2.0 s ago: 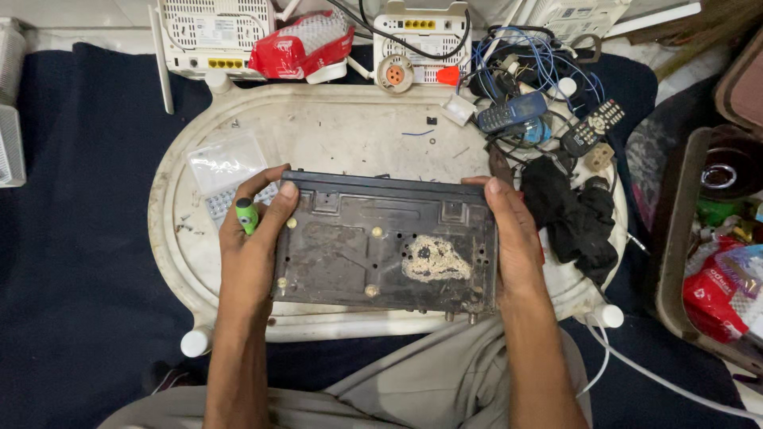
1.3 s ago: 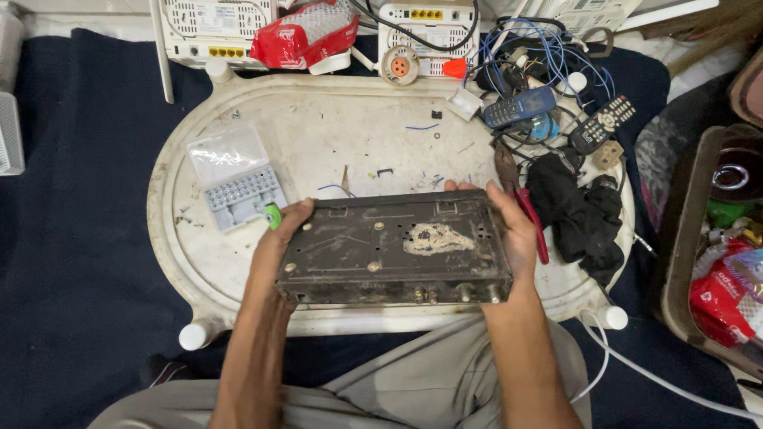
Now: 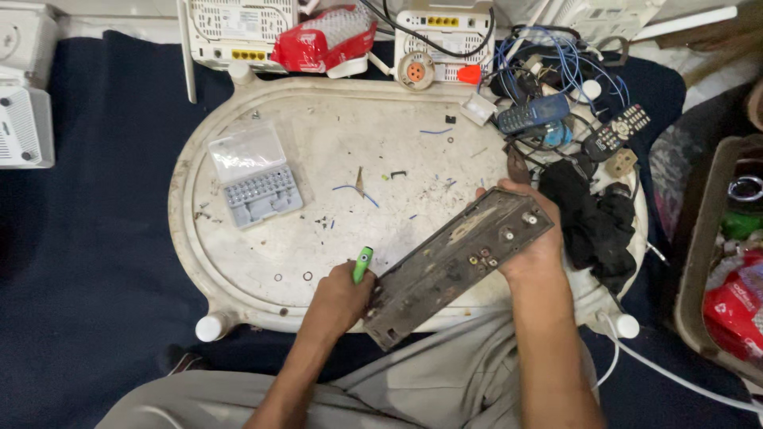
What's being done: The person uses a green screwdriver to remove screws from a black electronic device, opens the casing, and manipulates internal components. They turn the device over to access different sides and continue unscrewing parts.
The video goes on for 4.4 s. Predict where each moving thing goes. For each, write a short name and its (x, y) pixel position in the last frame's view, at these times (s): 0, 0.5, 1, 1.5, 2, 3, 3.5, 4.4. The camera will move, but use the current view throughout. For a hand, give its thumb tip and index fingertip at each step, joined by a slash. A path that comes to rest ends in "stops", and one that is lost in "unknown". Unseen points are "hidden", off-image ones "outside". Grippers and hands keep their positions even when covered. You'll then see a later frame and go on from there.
black electronic device: (458, 265) (462, 261) (440, 270) (429, 274) (434, 280) (425, 294) (428, 284) (420, 278)
green screwdriver: (361, 267) (304, 225) (332, 222) (379, 242) (402, 248) (440, 259) (432, 244) (388, 215)
left hand: (372, 272)/(363, 279) (322, 227)/(310, 226) (357, 223)/(349, 227) (428, 234)/(430, 219) (442, 240)/(449, 221) (428, 268)/(449, 224) (433, 260)/(446, 219) (437, 232)/(420, 223)
right hand: (515, 180)/(507, 187) (524, 168)/(497, 174) (499, 181)/(473, 176) (478, 191)/(461, 180) (482, 207)/(454, 187) (464, 217)/(455, 195) (462, 209)/(454, 192) (454, 213)/(448, 198)

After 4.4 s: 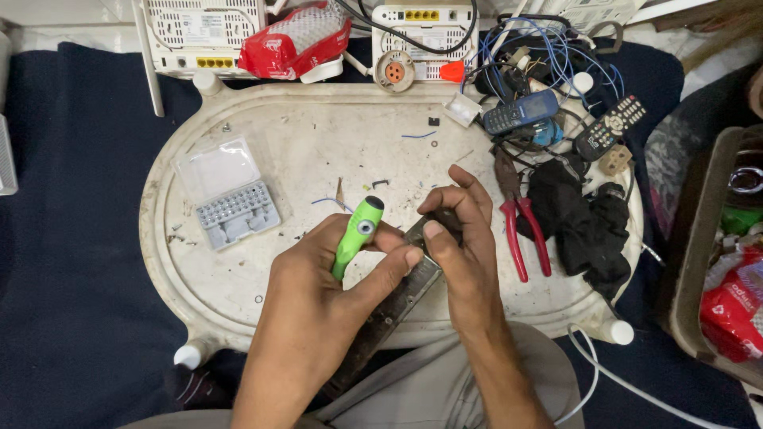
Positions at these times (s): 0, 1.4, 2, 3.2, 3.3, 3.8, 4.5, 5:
black electronic device: (396, 304) (397, 304) (397, 297) (383, 301) (382, 302) (381, 304) (377, 301) (377, 295)
green screwdriver: (354, 242) (384, 291) (377, 281) (312, 244) (321, 252) (307, 259) (300, 249) (314, 261)
left hand: (407, 260)/(390, 248) (425, 271)/(409, 242) (419, 262)/(400, 241) (337, 254)/(309, 214) (345, 262)/(308, 228) (337, 264)/(297, 233) (333, 255)/(291, 222) (351, 264)/(308, 226)
right hand: (430, 233)/(425, 213) (455, 240)/(417, 214) (415, 261)/(412, 210) (403, 276)/(425, 198) (401, 274)/(422, 198) (399, 282)/(412, 207) stops

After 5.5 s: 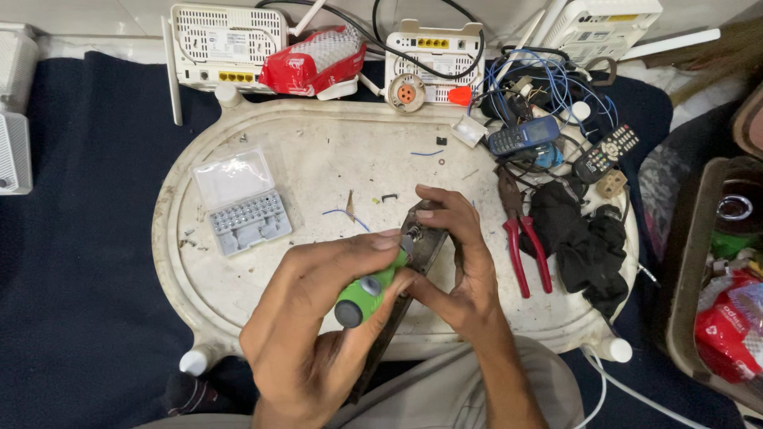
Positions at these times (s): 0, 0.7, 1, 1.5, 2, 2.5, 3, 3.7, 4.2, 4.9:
black electronic device: (393, 305) (397, 302) (393, 304) (389, 305) (394, 303) (400, 299) (386, 287) (399, 295) (393, 303) (385, 298)
green screwdriver: (372, 286) (372, 289) (362, 278) (335, 274) (361, 274) (380, 267) (401, 249) (413, 245) (431, 247) (417, 269)
left hand: (406, 277)/(377, 241) (407, 277)/(365, 250) (401, 269)/(347, 245) (380, 260)/(301, 254) (394, 271)/(339, 263) (402, 261)/(345, 249) (413, 265)/(390, 208) (415, 288)/(416, 258) (429, 289)/(429, 255) (431, 289)/(399, 253)
right hand: (397, 284)/(421, 217) (391, 277)/(420, 216) (392, 276)/(418, 216) (393, 280)/(411, 222) (395, 271)/(415, 213) (400, 274)/(420, 213) (405, 274)/(429, 208) (404, 267)/(438, 202) (414, 268)/(445, 194) (410, 273)/(445, 201)

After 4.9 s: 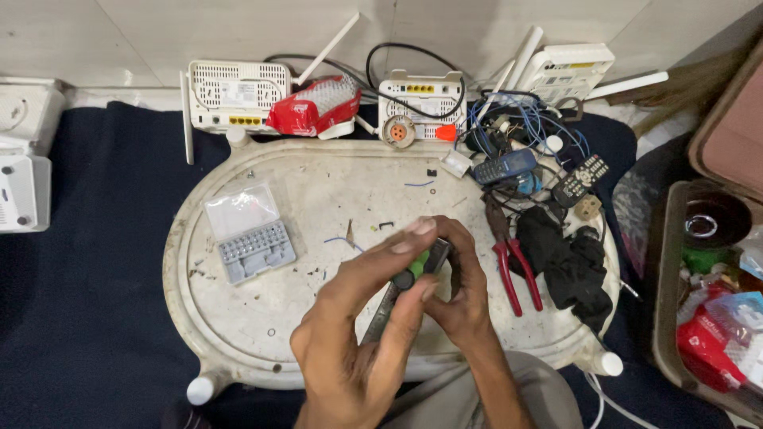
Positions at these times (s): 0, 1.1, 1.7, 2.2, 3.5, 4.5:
black electronic device: (387, 312) (414, 294) (414, 296) (407, 308) (439, 293) (420, 319)
green screwdriver: (414, 268) (420, 255) (416, 250) (410, 251) (329, 271) (431, 287)
left hand: (426, 285)/(399, 254) (425, 283)/(400, 264) (417, 273)/(401, 250) (413, 267)/(388, 253) (345, 291)/(330, 283) (427, 297)/(434, 259)
right hand: (409, 289)/(436, 224) (400, 293)/(429, 231) (403, 284)/(427, 228) (403, 291)/(421, 233) (461, 249)/(467, 201) (417, 311)/(435, 219)

